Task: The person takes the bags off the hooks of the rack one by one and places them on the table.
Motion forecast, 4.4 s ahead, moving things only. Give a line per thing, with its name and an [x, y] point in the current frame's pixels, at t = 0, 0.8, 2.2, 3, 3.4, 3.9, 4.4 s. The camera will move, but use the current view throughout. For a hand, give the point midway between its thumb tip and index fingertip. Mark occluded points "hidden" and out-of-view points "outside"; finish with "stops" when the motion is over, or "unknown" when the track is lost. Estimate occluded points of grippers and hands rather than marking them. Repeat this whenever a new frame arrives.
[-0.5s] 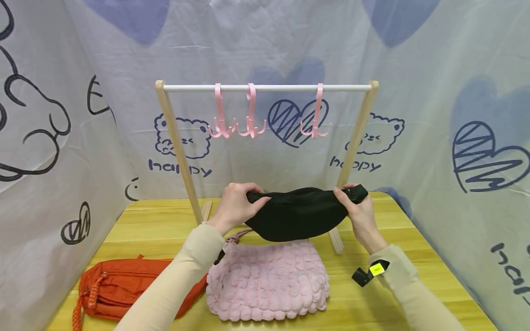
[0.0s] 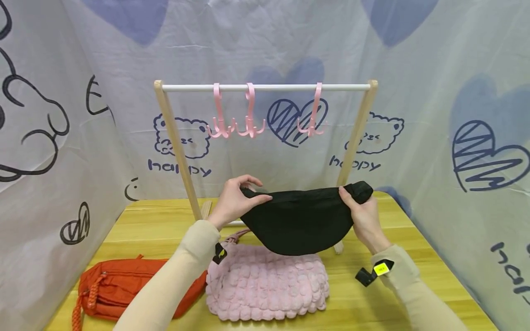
black waist bag: [300, 221] [300, 221] [313, 223] [349, 246] [361, 254] [367, 268] [369, 275]
left hand: [265, 192] [259, 184] [271, 190] [305, 212] [316, 216] [322, 227] [323, 232]
right hand: [335, 188] [337, 188] [346, 193] [374, 214] [383, 224] [387, 234] [390, 233]

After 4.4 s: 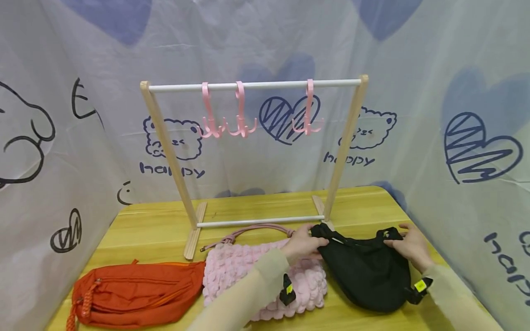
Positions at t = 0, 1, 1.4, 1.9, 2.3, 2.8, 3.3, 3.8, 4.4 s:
black waist bag: [366, 270] [372, 272] [372, 271] [376, 274] [378, 279] stops
left hand: [319, 230] [319, 225] [319, 229] [306, 240] [281, 264] [272, 275] [270, 280] stops
right hand: [385, 228] [328, 231] [327, 232] [325, 238] [325, 243] [333, 259] [330, 261] stops

